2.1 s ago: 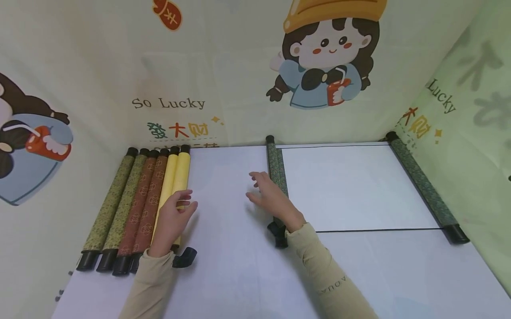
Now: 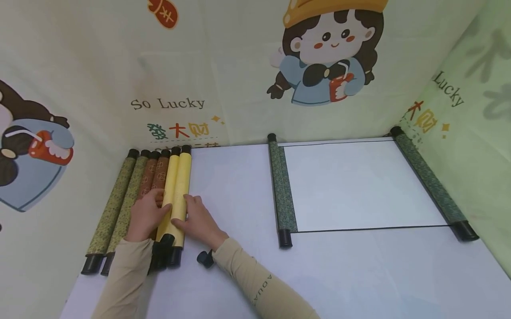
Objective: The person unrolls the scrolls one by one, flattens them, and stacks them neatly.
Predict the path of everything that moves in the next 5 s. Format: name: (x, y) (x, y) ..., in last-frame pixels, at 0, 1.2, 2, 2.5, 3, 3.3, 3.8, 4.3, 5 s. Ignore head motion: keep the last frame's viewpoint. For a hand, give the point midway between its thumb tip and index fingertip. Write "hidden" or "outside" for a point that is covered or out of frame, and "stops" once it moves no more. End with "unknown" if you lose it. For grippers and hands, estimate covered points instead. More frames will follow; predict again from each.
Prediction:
yellow scroll with black ends: (174, 203) (178, 201) (187, 196) (196, 194) (211, 195) (215, 198) (224, 198) (235, 200) (247, 204)
left hand: (164, 200) (167, 200) (175, 193) (182, 191) (200, 194) (206, 196) (220, 200) (233, 202) (245, 204)
right hand: (175, 209) (178, 208) (189, 203) (197, 202) (214, 204) (221, 206) (232, 206) (240, 203) (253, 205)

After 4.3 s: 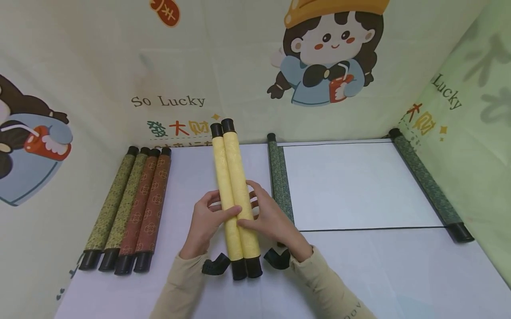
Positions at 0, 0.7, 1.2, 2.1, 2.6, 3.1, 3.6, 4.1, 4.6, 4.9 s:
yellow scroll with black ends: (234, 198) (246, 202) (250, 201) (258, 201) (259, 200) (260, 200) (261, 203) stops
left hand: (232, 200) (244, 203) (241, 202) (242, 204) (241, 205) (239, 204) (231, 203) (228, 206) (222, 204) (217, 203)
right hand: (239, 202) (252, 203) (261, 202) (274, 202) (279, 203) (285, 202) (290, 198) (298, 198) (303, 196) (309, 194)

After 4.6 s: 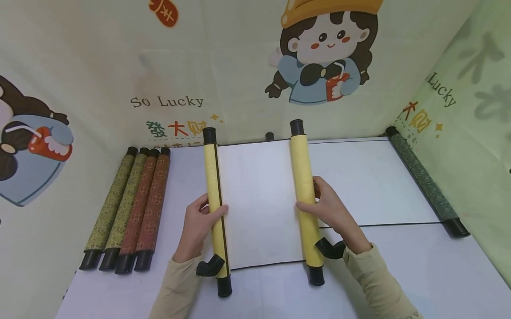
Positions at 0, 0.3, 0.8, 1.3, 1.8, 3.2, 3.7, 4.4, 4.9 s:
yellow scroll with black ends: (261, 205) (262, 204) (263, 204) (264, 205) (264, 207) (269, 209) (274, 211) (276, 213) (280, 212)
left hand: (222, 202) (217, 201) (209, 200) (207, 199) (204, 201) (198, 202) stops
right hand: (302, 193) (307, 192) (313, 189) (316, 189) (320, 188) (336, 187) (347, 185) (354, 183) (360, 180)

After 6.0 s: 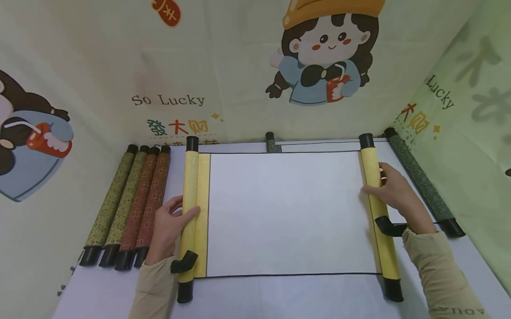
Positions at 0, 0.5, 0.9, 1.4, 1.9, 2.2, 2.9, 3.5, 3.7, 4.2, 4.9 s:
yellow scroll with black ends: (283, 213) (301, 208) (319, 203) (331, 193) (334, 191) stops
left hand: (192, 203) (209, 200) (229, 194) (247, 182) (253, 180) (255, 182) (259, 183) (257, 184) (257, 184) (253, 183) (239, 187)
right hand: (373, 177) (388, 170) (408, 163) (413, 155) (406, 152) (404, 161) (405, 160) (410, 161) (408, 163) (400, 162) (374, 158)

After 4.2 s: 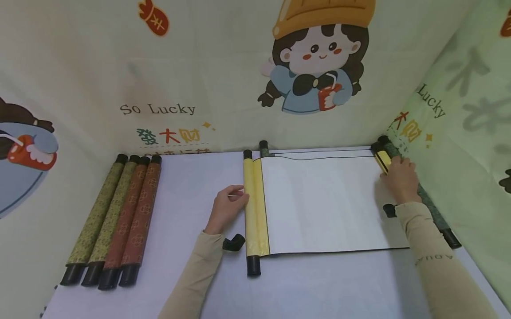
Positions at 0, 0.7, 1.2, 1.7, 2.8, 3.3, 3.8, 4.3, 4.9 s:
left hand: (245, 193) (230, 197) (222, 201) (205, 203) (168, 203) (147, 199) (135, 196) (125, 201) (126, 207)
right hand: (394, 169) (367, 166) (338, 169) (300, 173) (226, 187) (192, 196) (165, 207) (148, 217) (141, 216)

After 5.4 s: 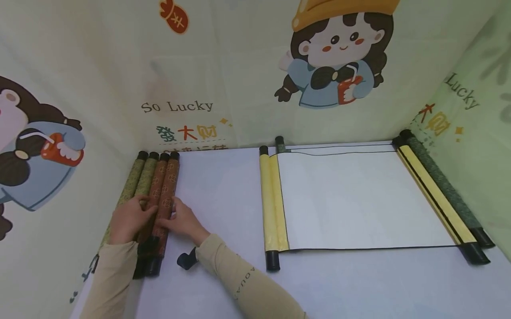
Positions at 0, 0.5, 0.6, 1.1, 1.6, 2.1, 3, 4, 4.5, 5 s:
reddish-brown patterned scroll: (157, 212) (161, 211) (162, 211) (167, 209) (173, 205) (182, 203) (204, 199) (230, 200) (245, 200) (253, 203)
left hand: (149, 205) (151, 206) (151, 206) (156, 206) (161, 202) (171, 200) (193, 196) (221, 197) (237, 199) (245, 201)
right hand: (162, 209) (163, 209) (163, 209) (168, 209) (175, 204) (186, 202) (208, 200) (234, 202) (250, 202) (254, 203)

